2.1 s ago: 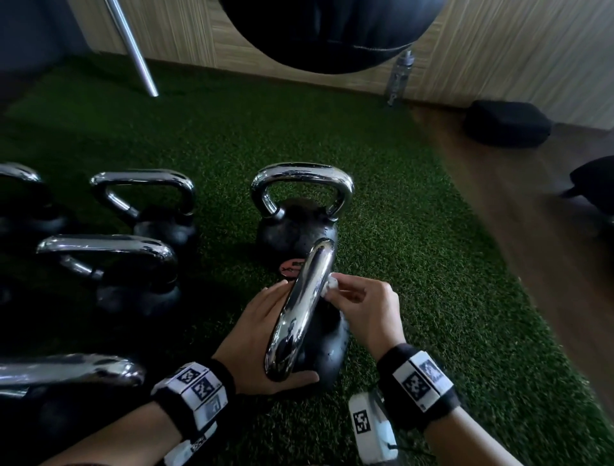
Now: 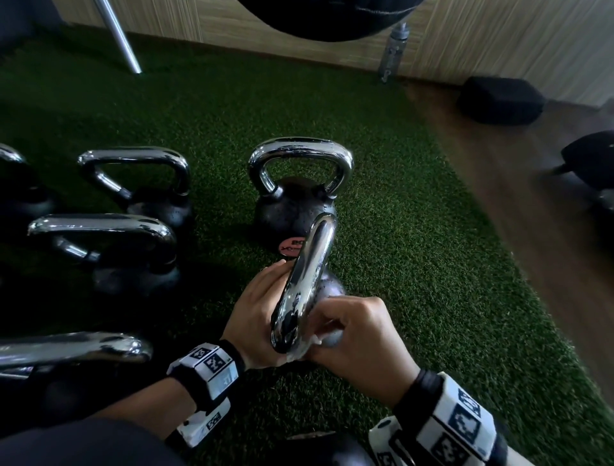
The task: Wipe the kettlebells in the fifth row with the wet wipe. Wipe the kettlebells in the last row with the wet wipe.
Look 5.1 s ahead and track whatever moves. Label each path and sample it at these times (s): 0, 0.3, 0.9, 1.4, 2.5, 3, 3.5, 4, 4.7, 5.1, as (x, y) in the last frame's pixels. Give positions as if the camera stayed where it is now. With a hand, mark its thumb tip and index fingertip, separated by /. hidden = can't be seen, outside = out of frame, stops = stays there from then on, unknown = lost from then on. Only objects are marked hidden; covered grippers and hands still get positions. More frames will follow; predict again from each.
white wet wipe: (303, 346) (309, 327) (270, 319) (314, 296) (307, 239) (338, 259) (325, 194) (365, 216) (395, 257) (377, 188)
left hand: (320, 332)/(306, 272) (323, 335)/(303, 261) (323, 340)/(309, 263) (323, 340)/(312, 268) (318, 337)/(292, 267) (319, 350)/(302, 265) (311, 333)/(316, 232) (285, 315)/(312, 246) (262, 296)/(272, 273) (275, 225)/(304, 209)
right hand: (300, 350)/(306, 339) (310, 328)/(307, 315) (301, 325)/(294, 320) (308, 308)/(292, 288) (326, 252)/(330, 245) (328, 263)/(338, 241) (324, 238)/(310, 216) (350, 251)/(345, 228) (367, 287)/(366, 250) (375, 210)/(366, 175)

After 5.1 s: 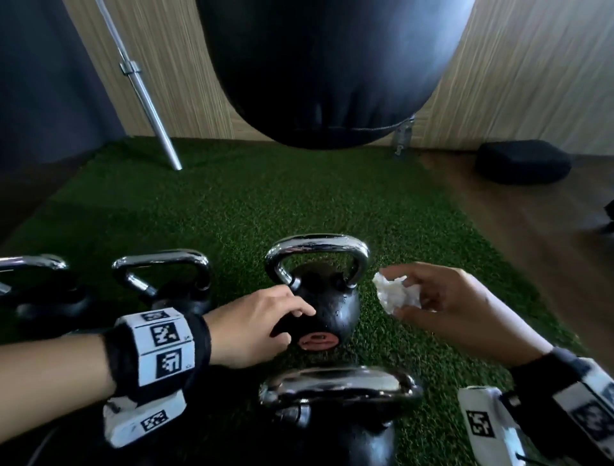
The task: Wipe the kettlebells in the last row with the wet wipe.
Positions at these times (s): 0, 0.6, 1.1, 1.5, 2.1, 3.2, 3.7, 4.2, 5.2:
white wet wipe: (394, 293) (363, 233) (317, 237) (336, 235) (374, 257) (354, 230) (325, 234) (285, 241) (275, 283)
left hand: (289, 332)/(319, 312) (345, 328)/(327, 278) (347, 332)/(328, 282) (346, 330)/(328, 281) (347, 331)/(327, 282) (351, 219)/(359, 225) (319, 231)/(323, 216) (279, 242)/(282, 228) (280, 274)/(279, 281)
right hand: (396, 317)/(380, 280) (362, 244)/(361, 225) (325, 240)/(313, 233) (351, 243)/(343, 241) (375, 260)/(377, 268) (350, 238)/(360, 225) (348, 293)/(353, 270) (338, 287)/(342, 279) (340, 296)/(345, 279)

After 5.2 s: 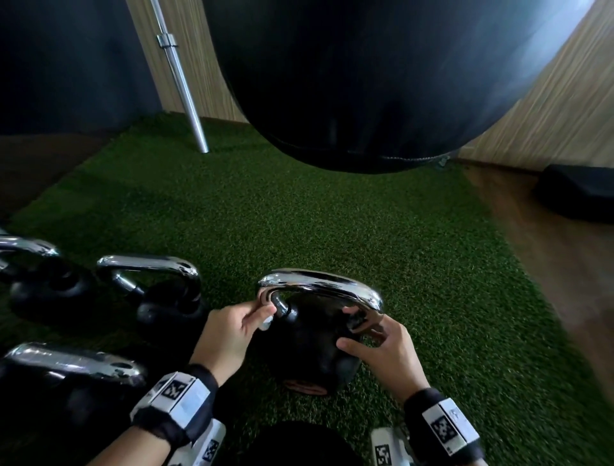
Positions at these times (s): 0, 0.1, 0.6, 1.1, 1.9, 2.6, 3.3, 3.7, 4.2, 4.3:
white wet wipe: (266, 315) (270, 312) hidden hidden (303, 281) (293, 357) (289, 283) (299, 279) (353, 288) (352, 294)
left hand: (271, 307)/(272, 310) (276, 300)/(274, 306) (309, 270)/(305, 282) (309, 260)/(311, 252) (307, 279)/(303, 280) (299, 363)/(295, 359) (290, 299)/(283, 280) (286, 281)/(296, 269) (335, 390)/(315, 304) (336, 373)/(314, 307)
right hand: (338, 345)/(349, 322) (343, 357)/(355, 339) (348, 353)/(324, 336) (311, 329)/(322, 290) (312, 331)/(323, 292) (310, 332)/(320, 293) (310, 290)/(309, 265) (302, 290)/(306, 268) (354, 294)/(360, 285) (353, 299)/(358, 290)

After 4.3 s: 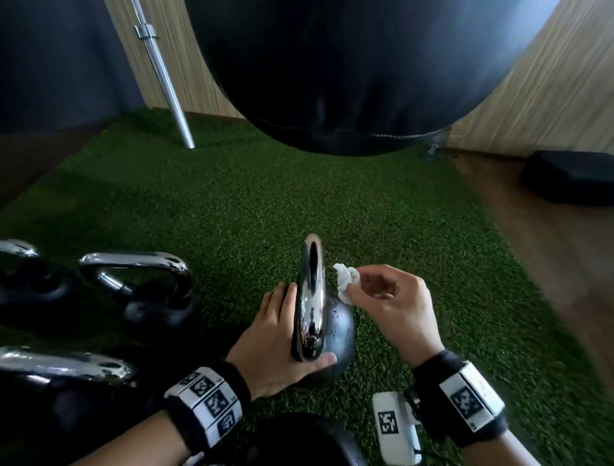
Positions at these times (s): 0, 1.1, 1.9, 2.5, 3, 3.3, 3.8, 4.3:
white wet wipe: (346, 282) (332, 260) (310, 301) (306, 348) (310, 330) (312, 319) (316, 302) (335, 249)
left hand: (333, 362)/(308, 297) (312, 377)/(299, 282) (314, 377)/(305, 281) (312, 374)/(306, 294) (315, 379)/(304, 282) stops
right hand: (347, 286)/(353, 276) (328, 264)/(333, 248) (316, 309)/(311, 289) (301, 354)/(306, 341) (303, 331)/(297, 331) (303, 333)/(294, 333) (314, 298)/(301, 285) (326, 260)/(342, 254)

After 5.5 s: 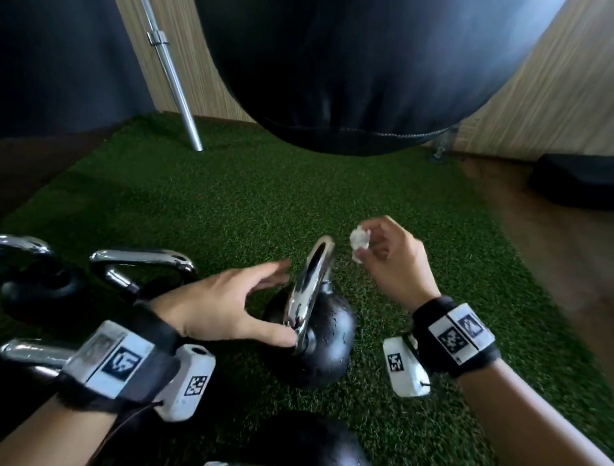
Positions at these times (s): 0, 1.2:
left hand: (292, 346)/(296, 260) (281, 286)/(273, 271)
right hand: (358, 250)/(359, 232) (357, 303)/(357, 278)

